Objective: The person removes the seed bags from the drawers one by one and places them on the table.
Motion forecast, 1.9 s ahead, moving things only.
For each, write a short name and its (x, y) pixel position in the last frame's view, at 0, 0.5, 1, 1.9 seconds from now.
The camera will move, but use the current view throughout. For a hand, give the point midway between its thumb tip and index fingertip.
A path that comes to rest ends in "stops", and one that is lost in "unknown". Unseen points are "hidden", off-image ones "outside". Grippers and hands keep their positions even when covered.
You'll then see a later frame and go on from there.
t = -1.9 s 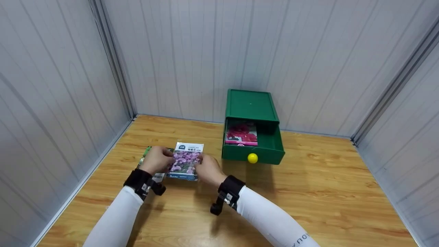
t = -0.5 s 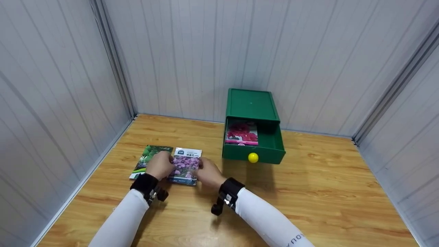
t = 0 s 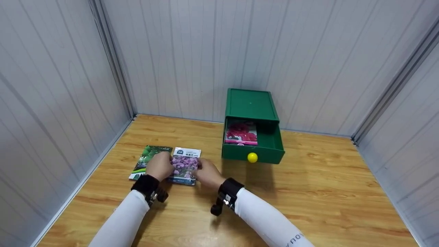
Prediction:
left hand: (169, 165) (169, 166) (168, 164) (175, 139)
right hand: (191, 165) (191, 165) (194, 163) (187, 143)

